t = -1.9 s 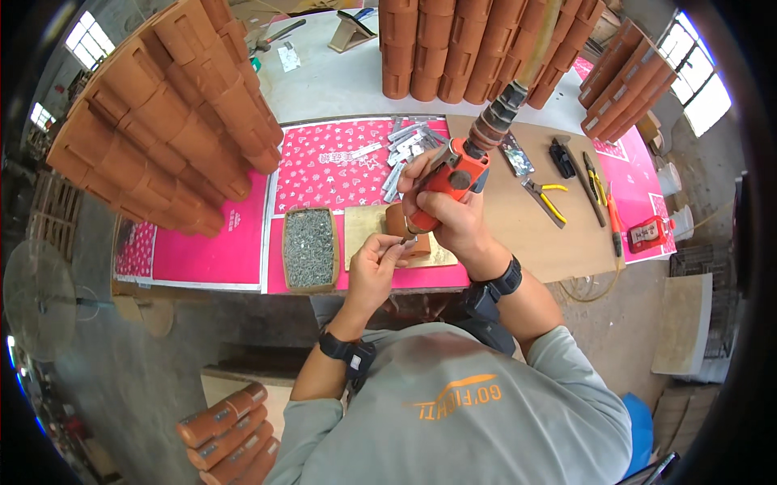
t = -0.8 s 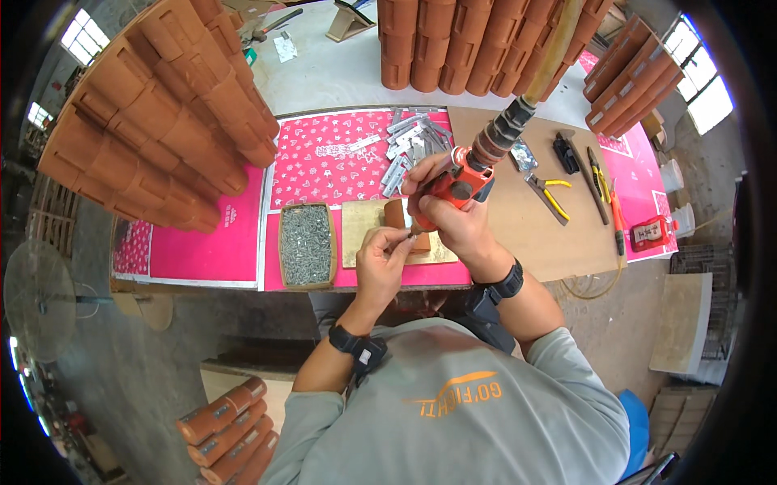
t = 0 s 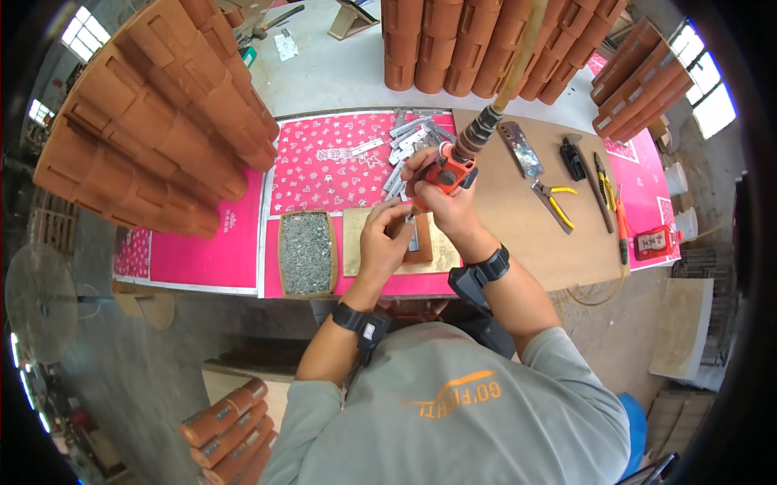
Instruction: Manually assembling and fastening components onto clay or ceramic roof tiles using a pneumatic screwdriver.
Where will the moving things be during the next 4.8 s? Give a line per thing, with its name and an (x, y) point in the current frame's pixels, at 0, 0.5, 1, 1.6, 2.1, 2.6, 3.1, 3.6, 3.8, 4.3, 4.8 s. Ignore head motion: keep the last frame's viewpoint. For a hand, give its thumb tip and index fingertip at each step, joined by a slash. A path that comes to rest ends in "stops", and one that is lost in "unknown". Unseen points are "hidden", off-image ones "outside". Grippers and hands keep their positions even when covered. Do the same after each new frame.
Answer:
orange pneumatic screwdriver: (449, 173) (447, 175) (455, 180) (461, 211) stops
flat metal strip bracket: hidden hidden hidden hidden hidden (389, 170) (385, 181) (411, 208) (409, 208) (413, 229) (413, 234)
left hand: (413, 226)/(404, 210) (440, 259)/(395, 200) (435, 259)/(400, 197) (405, 261)/(390, 200) (402, 216)/(390, 182) (388, 179)/(385, 169) (380, 182)/(375, 158) (408, 204)/(406, 185) (407, 206)/(402, 186) (411, 247)/(410, 209) (412, 271)/(415, 209)
right hand: (420, 183)/(415, 164) (414, 190)/(414, 176) (425, 193)/(421, 175) (440, 222)/(440, 206) (438, 226)/(439, 209) (435, 225)/(436, 211) (435, 223)/(436, 206) (433, 221)/(435, 205) (432, 220)/(436, 206) (433, 222)/(435, 206) (436, 224)/(436, 207)

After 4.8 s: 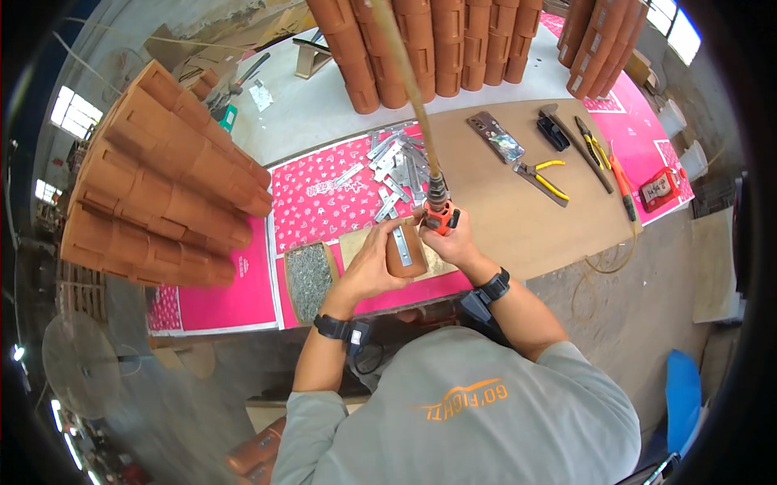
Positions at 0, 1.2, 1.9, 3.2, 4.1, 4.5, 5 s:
small silver screw: hidden hidden hidden (413, 274) (414, 275) (407, 254) (408, 253)
left hand: (411, 281)/(401, 222) (322, 274)/(318, 273) (313, 278)/(308, 276) (410, 278)/(410, 274) (416, 280)/(409, 276) (409, 259)/(403, 254) (409, 260)/(403, 251)
right hand: (422, 232)/(418, 216) (424, 234)/(419, 217) (426, 229)/(421, 214) (410, 242)/(399, 217) (410, 251)/(400, 231) (400, 232)/(393, 210) (404, 231)/(398, 209)

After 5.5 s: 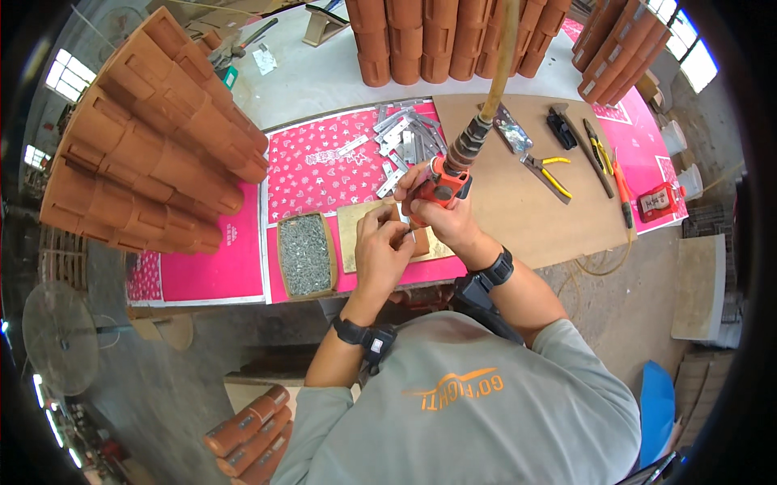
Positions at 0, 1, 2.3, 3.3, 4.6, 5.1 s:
orange pneumatic screwdriver: (447, 183) (443, 188) (430, 185) (431, 188) (430, 187) (424, 182)
left hand: (408, 238)/(403, 231) (422, 253)/(400, 212) (312, 253)/(307, 250) (297, 248)/(296, 243) (274, 241)/(287, 241) (332, 250)/(332, 236)
right hand: (415, 206)/(409, 185) (413, 209)/(404, 190) (405, 206)/(401, 179) (404, 208)/(400, 180) (403, 207)/(398, 184) (400, 203)/(393, 182)

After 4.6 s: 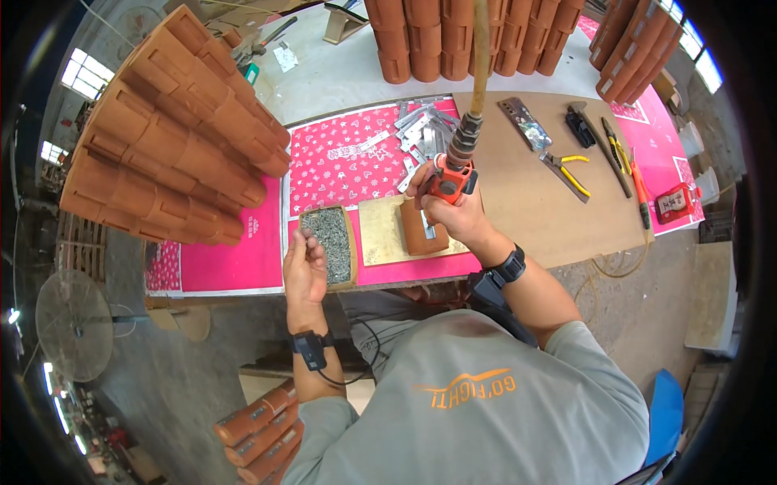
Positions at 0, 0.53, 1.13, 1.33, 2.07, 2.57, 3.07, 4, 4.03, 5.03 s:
orange pneumatic screwdriver: (450, 181) (445, 175) (463, 167) (461, 171) (466, 175) (470, 159) (463, 153) (456, 162) (455, 162) (460, 180)
small silver screw: hidden (357, 241) (415, 240) (417, 239) (424, 240) (428, 212) (428, 205) hidden hidden hidden
left hand: (296, 233)/(308, 233) (354, 242)/(354, 229) (413, 246)/(413, 241) (414, 245)/(414, 239) (423, 244)/(421, 242) (428, 218)/(424, 211) (427, 215)/(423, 205) (454, 241)/(408, 192) (454, 242)/(408, 192) (429, 250)/(417, 194)
right hand: (424, 201)/(419, 178) (421, 196)/(415, 176) (430, 195)/(422, 165) (430, 199)/(420, 172) (437, 202)/(428, 177) (439, 177)/(434, 158) (435, 171)/(430, 153) (427, 183)/(424, 168) (426, 184)/(423, 169) (445, 197)/(438, 182)

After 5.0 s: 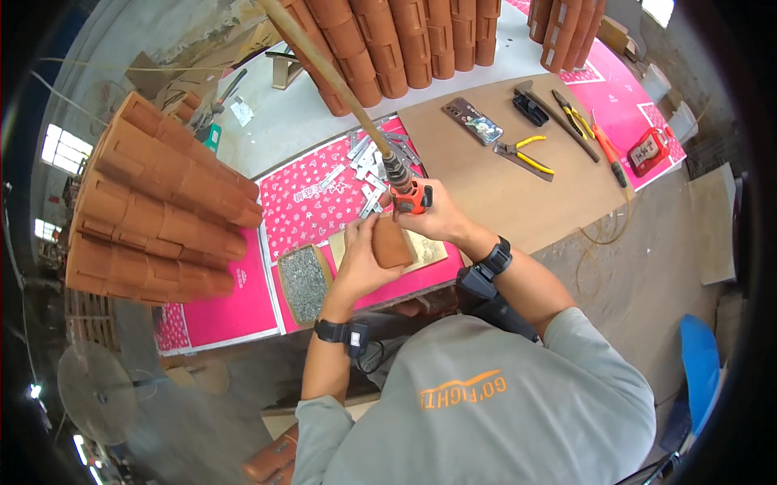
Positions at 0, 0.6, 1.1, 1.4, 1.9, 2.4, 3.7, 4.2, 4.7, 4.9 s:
orange pneumatic screwdriver: (409, 196) (422, 201) (421, 202) (421, 200) (419, 200) (416, 203) (425, 201) stops
flat metal strip bracket: hidden hidden (373, 195) (358, 196) (380, 211) (382, 221) (385, 238) stops
left hand: (402, 267)/(378, 217) (386, 262)/(360, 216) (372, 210)/(372, 188) (367, 199)/(359, 178) (382, 209)/(375, 189) (383, 215)/(376, 202) (380, 229)/(379, 220) (359, 245)/(349, 230) (321, 281)/(316, 279) (316, 279)/(312, 279)
right hand: (398, 216)/(389, 203) (407, 219)/(400, 207) stops

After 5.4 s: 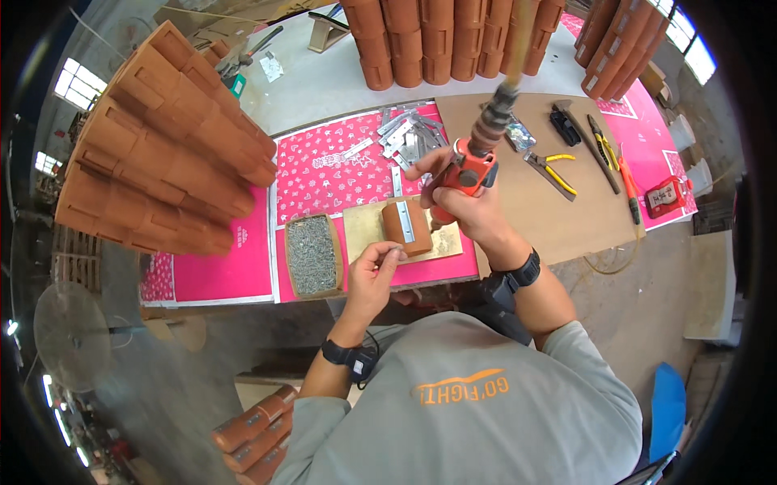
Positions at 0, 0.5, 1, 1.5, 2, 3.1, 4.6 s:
orange pneumatic screwdriver: (466, 173) (457, 185) (459, 186) (439, 184) (435, 185) (424, 186) (441, 152)
small silver screw: (399, 249) (415, 249) (417, 250) (410, 231) (410, 232) hidden hidden
left hand: (394, 254)/(396, 248) (413, 255)/(411, 249) (415, 257)/(412, 251) (411, 238)/(405, 230) (418, 243)/(404, 223) (330, 246)/(317, 233) (394, 240)/(393, 233)
right hand: (436, 193)/(426, 173) (426, 207)/(416, 179) (428, 208)/(416, 180) (408, 205)/(398, 186) (407, 204)/(398, 186) (398, 209)/(390, 193) (414, 177)/(402, 157)

